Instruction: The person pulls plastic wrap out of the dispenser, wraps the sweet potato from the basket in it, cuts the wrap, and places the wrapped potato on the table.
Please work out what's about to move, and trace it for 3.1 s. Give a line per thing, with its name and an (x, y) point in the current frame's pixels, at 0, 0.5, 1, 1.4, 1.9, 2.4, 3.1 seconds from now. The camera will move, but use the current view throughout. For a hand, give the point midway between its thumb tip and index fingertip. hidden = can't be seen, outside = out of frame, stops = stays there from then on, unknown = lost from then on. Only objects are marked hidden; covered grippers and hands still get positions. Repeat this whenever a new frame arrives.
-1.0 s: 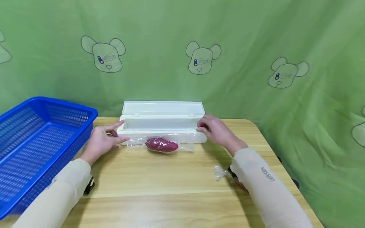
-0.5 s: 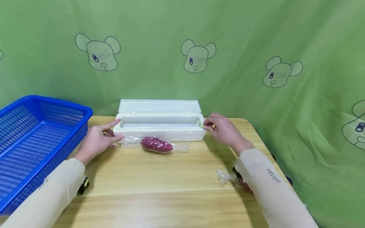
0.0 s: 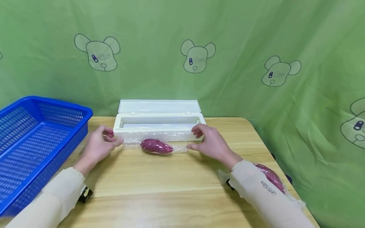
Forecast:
purple sweet potato in plastic wrap: (156, 147) (155, 152) stops
left hand: (128, 135) (130, 141) (157, 158) (159, 153) (155, 152) (150, 158) (150, 157)
right hand: (198, 139) (193, 149) (188, 156) (180, 151) (183, 147) (182, 154) (187, 152)

